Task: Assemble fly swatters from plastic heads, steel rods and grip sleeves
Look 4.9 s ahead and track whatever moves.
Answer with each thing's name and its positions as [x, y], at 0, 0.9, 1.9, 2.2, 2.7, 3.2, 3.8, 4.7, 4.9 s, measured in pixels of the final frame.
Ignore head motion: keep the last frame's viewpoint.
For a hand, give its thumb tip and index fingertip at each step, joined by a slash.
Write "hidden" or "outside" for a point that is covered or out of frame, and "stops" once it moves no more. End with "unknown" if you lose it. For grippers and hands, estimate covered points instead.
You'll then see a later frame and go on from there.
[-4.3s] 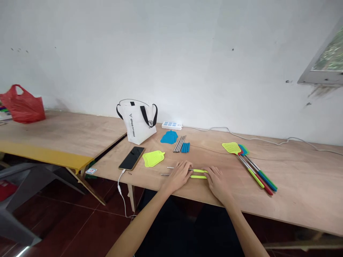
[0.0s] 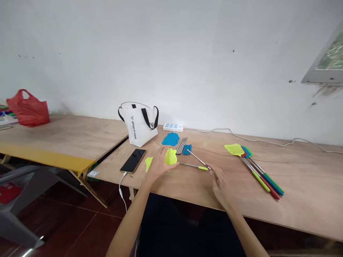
steel rod with yellow-green grip: [205, 165] [208, 169] [208, 176] [217, 184] [225, 187] [224, 186] [206, 178] stops
yellow-green swatter head: [170, 157] [177, 160] [174, 171] [181, 180] [183, 175] [186, 174] [171, 173] [168, 173] [168, 173]
yellow-green swatter head: [150, 163] [150, 163] [150, 163] [150, 163] [150, 163] [150, 163] [152, 162] [160, 153] [165, 151]
left hand: [177, 163]/[174, 148] [182, 168]/[184, 155] [175, 180]/[184, 171] [183, 190]/[192, 177] [188, 169]/[190, 157] [193, 166]/[189, 160] [170, 158]/[169, 156] [159, 153]/[161, 148] [164, 150]/[163, 147]
right hand: [211, 173]/[205, 166] [210, 174]/[205, 168] [206, 177]/[204, 173] [201, 182]/[197, 179] [203, 181]/[198, 179] [203, 181]/[198, 180] [204, 177]/[199, 175] [209, 174]/[208, 175] [211, 172]/[210, 175]

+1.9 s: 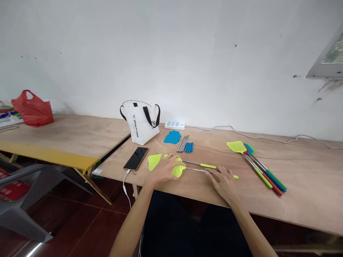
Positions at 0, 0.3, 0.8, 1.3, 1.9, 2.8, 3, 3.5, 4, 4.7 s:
steel rod with yellow-green grip: [210, 173] [219, 181] [227, 184] [227, 183] [208, 175] [205, 174] stops
steel rod with yellow-green grip: [198, 164] [198, 164] [198, 164] [198, 164] [198, 164] [199, 170] [201, 166] [206, 163] [205, 165] [206, 171]
yellow-green swatter head: [176, 168] [184, 177] [186, 171] [188, 171] [173, 170] [170, 170] stops
yellow-green swatter head: [155, 161] [155, 161] [155, 161] [155, 161] [154, 160] [162, 151] [167, 148] [164, 149] [164, 151] [170, 155]
left hand: [177, 177]/[186, 168] [185, 187]/[194, 174] [190, 167]/[192, 154] [195, 164]/[191, 158] [172, 156]/[171, 154] [161, 151]/[163, 146] [166, 147]/[165, 144] [161, 142]/[159, 142] [162, 143]/[160, 142] [171, 148]/[170, 147]
right hand: [208, 174]/[205, 170] [203, 179]/[199, 176] [205, 178]/[200, 176] [205, 178]/[200, 177] [206, 174]/[201, 172] [210, 171]/[209, 172] [213, 169]/[212, 172] [218, 169]/[216, 170] [216, 170]/[215, 172] [207, 173]/[207, 174]

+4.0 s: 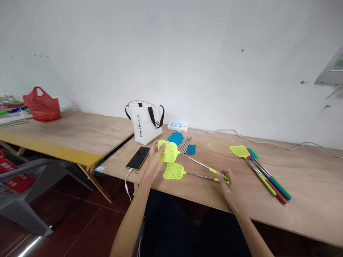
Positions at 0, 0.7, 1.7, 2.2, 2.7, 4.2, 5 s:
steel rod with yellow-green grip: [207, 168] [208, 174] [223, 184] [205, 172] stops
yellow-green swatter head: [168, 151] [173, 156] [187, 172] [171, 157] [177, 163] stops
left hand: [166, 144]/[164, 143] [175, 149]/[173, 148] [193, 161]/[189, 164] [175, 152]/[172, 149] [176, 159]/[175, 154] [178, 162]/[179, 160] [178, 162]/[179, 160]
right hand: [219, 174]/[218, 176] [209, 176]/[210, 177] [211, 180]/[205, 180] [210, 177]/[208, 172] [227, 175]/[220, 171] [212, 178]/[210, 176] [213, 178]/[213, 178]

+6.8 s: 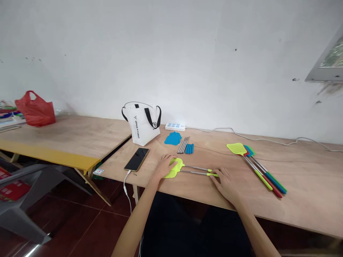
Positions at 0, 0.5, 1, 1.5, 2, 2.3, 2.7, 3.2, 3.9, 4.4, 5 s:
steel rod with yellow-green grip: [205, 170] [207, 170] [209, 169] [210, 171] [210, 172] [221, 167] [224, 170] [210, 175] [205, 175] [210, 173] [227, 174]
yellow-green swatter head: [176, 164] [177, 164] [168, 161] [165, 164] [165, 165] [153, 160] [154, 162] [168, 170] [165, 168] [167, 168] [161, 166]
left hand: [176, 162]/[177, 160] [179, 162]/[181, 160] [192, 167]/[189, 169] [195, 170]/[188, 172] [196, 171]/[189, 173] [183, 164]/[178, 168] [186, 166]/[177, 169] [202, 175]/[192, 176] [201, 178]/[188, 177] [202, 176]/[189, 177] [197, 174]/[185, 175]
right hand: [211, 176]/[210, 175] [213, 174]/[212, 173] [217, 173]/[212, 170] [210, 174]/[207, 172] [209, 174]/[208, 176] [240, 172]/[240, 173] [243, 174]/[242, 174] [215, 174]/[214, 177] [206, 175]/[211, 183] [214, 174]/[219, 181] [243, 169]/[249, 180]

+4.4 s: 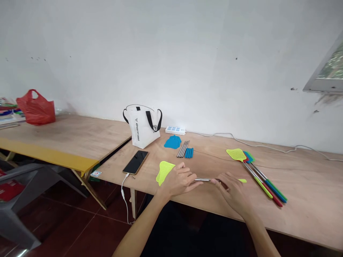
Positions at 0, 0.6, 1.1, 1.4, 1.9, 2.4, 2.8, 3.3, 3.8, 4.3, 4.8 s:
steel rod with yellow-green grip: [210, 179] [227, 181] [208, 182] [206, 181] [204, 181] [210, 180] [230, 181] [227, 180] [209, 184] [205, 181] [205, 182]
yellow-green swatter head: [166, 172] [161, 170] [168, 174] [165, 173] [164, 172] [166, 172] [161, 171] [159, 170] [168, 175] [164, 172] [165, 173]
right hand: [214, 180]/[218, 187] [243, 175]/[249, 187] [208, 177]/[212, 189] [204, 180]/[211, 191] [205, 181]/[209, 191] [212, 181]/[219, 190] [250, 176]/[257, 190] [247, 173]/[255, 189] [210, 177]/[214, 190] [204, 181]/[208, 191] [204, 182]/[210, 194]

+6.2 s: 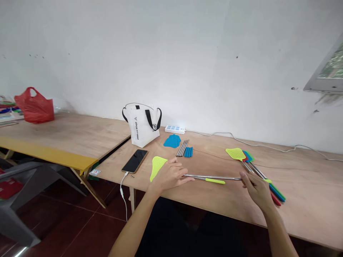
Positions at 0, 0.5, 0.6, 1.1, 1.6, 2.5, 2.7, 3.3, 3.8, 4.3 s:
steel rod with yellow-green grip: [203, 179] [203, 179] [203, 179] [203, 179] [203, 179] [204, 183] [207, 181] [210, 177] [213, 181] [213, 181]
steel rod with yellow-green grip: [223, 178] [212, 180] [206, 180] [201, 171] [201, 174] [197, 172] stops
yellow-green swatter head: [159, 176] [159, 176] [159, 176] [159, 176] [159, 176] [168, 181] [166, 177] [164, 166] stops
yellow-green swatter head: [159, 168] [166, 172] [168, 174] [164, 158] [171, 170] [165, 166] [165, 166] hidden hidden hidden
left hand: [194, 179]/[180, 178] [201, 180]/[190, 181] [204, 182]/[192, 183] [183, 167]/[181, 167] [180, 171]/[182, 170] [188, 181]/[187, 176] [191, 181]/[186, 182] [196, 176]/[187, 176] stops
right hand: [242, 172]/[245, 186] [217, 176]/[219, 184] [209, 178]/[212, 188] [214, 177]/[211, 176] [221, 182]/[208, 171] [210, 183]/[208, 184] [214, 182]/[211, 183] [214, 181]/[211, 178] [213, 184]/[216, 185] [213, 183]/[216, 183]

